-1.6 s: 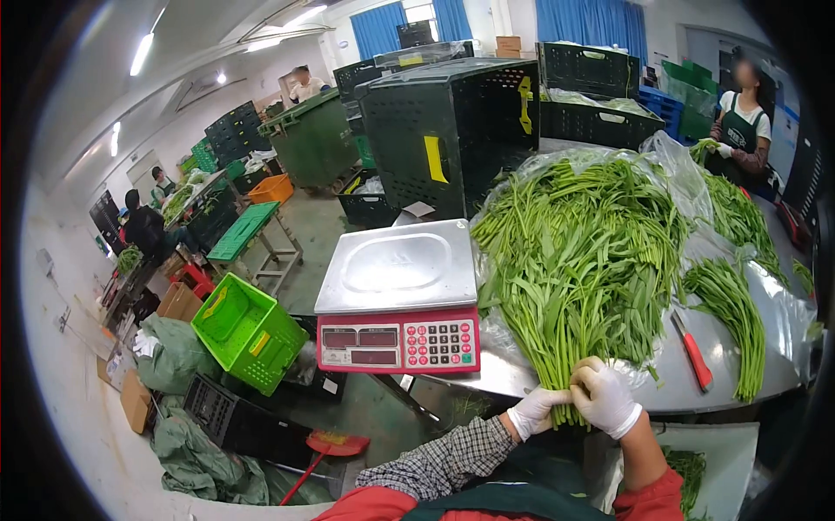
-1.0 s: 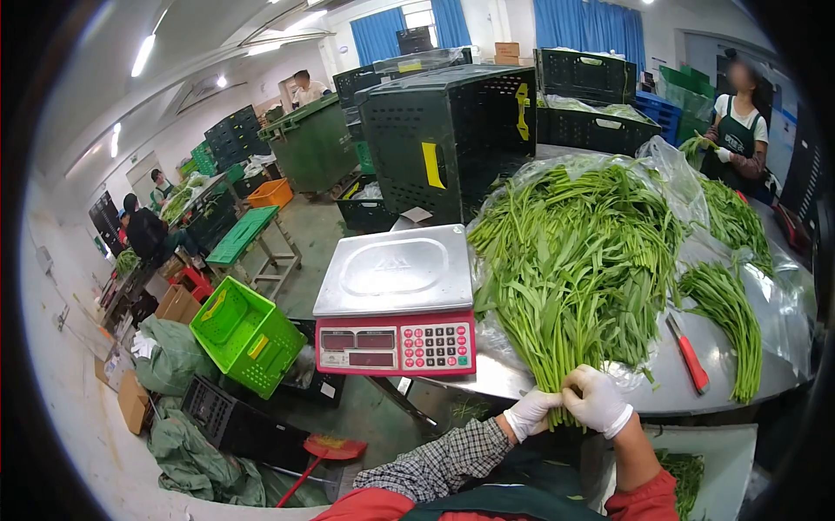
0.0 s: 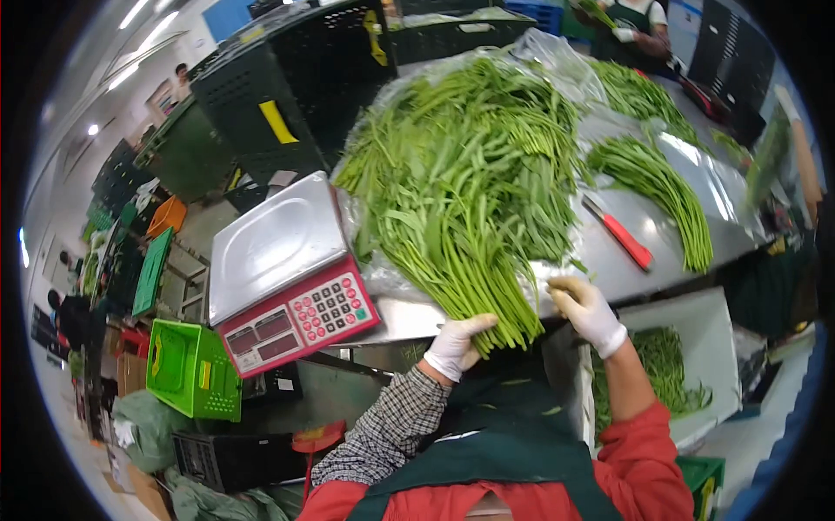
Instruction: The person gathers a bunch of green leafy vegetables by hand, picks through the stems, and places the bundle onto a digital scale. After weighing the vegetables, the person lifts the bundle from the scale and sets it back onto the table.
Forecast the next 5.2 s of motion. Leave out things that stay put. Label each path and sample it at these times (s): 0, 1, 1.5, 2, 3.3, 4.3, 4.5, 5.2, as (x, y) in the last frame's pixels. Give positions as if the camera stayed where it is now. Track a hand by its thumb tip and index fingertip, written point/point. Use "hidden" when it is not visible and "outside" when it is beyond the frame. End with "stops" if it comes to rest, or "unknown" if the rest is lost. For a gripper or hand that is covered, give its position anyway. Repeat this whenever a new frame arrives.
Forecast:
bunch of long-stemmed leafy greens: (459, 254) (456, 256) (455, 253) (475, 188) (469, 224) (485, 226) (482, 228) (465, 225)
left hand: (493, 317)/(498, 296) (486, 318)/(489, 292) (481, 325)/(482, 292) (485, 297)/(484, 264) (496, 294)/(503, 270) (524, 300)/(520, 270) (524, 296)/(523, 275) (512, 304)/(521, 283)
right hand: (557, 294)/(552, 284) (504, 284)/(498, 272) (492, 288)/(478, 275) (484, 276)/(482, 243) (492, 259)/(483, 243) (499, 283)/(510, 269) (505, 282)/(510, 273) (523, 289)/(520, 277)

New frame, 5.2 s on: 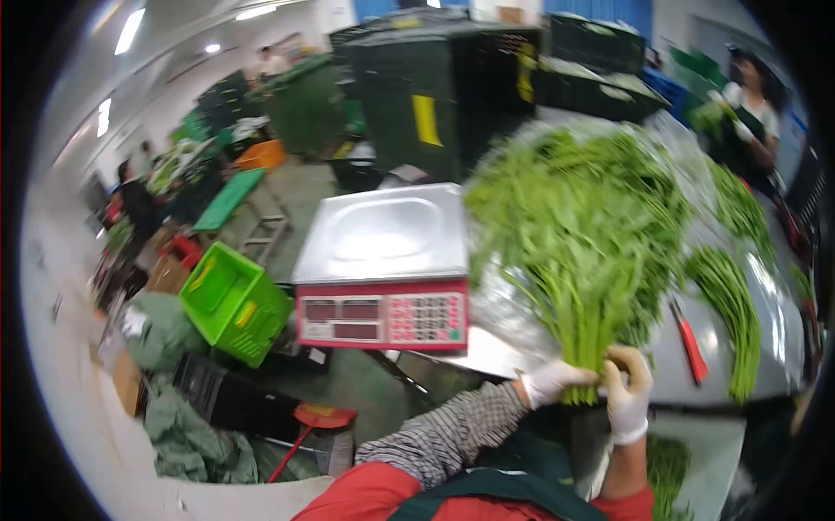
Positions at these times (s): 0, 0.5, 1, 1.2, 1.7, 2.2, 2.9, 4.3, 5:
left hand: (593, 377)/(606, 360) (593, 375)/(608, 356) (590, 373)/(604, 355) (588, 373)/(602, 354) (584, 376)/(598, 357) (584, 377)/(600, 357) (583, 377)/(602, 355) (609, 366)/(617, 361) (614, 360)/(618, 356)
right hand: (611, 368)/(613, 356) (593, 377)/(615, 348) (588, 382)/(609, 350) (593, 379)/(609, 350) (596, 381)/(608, 352) (591, 374)/(609, 346) (590, 374)/(609, 346) (606, 376)/(619, 354) (611, 371)/(621, 352)

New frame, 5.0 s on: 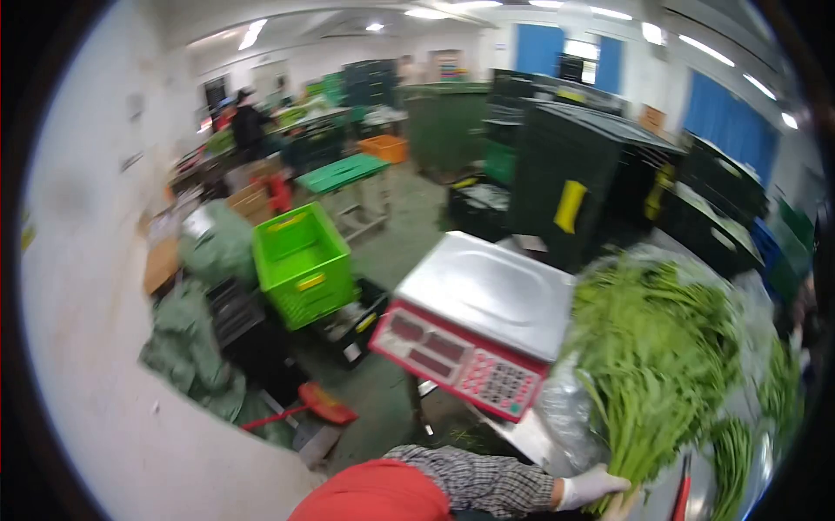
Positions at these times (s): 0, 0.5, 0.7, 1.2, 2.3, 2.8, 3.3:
bunch of long-stemmed leafy greens: (642, 410) (638, 433) (638, 427) (638, 433) (635, 448) (646, 451) (643, 447)
left hand: (627, 483)/(629, 481) (615, 492)/(623, 484) (612, 494)/(621, 485) (610, 493)/(619, 485) (611, 503)/(620, 500) (623, 506)/(635, 505) (622, 516)/(625, 514)
right hand: (619, 491)/(633, 479) (613, 493)/(614, 480) (608, 493)/(612, 478) (608, 494)/(610, 478) (615, 508)/(592, 491) (615, 504)/(589, 496) (613, 512)/(572, 517)

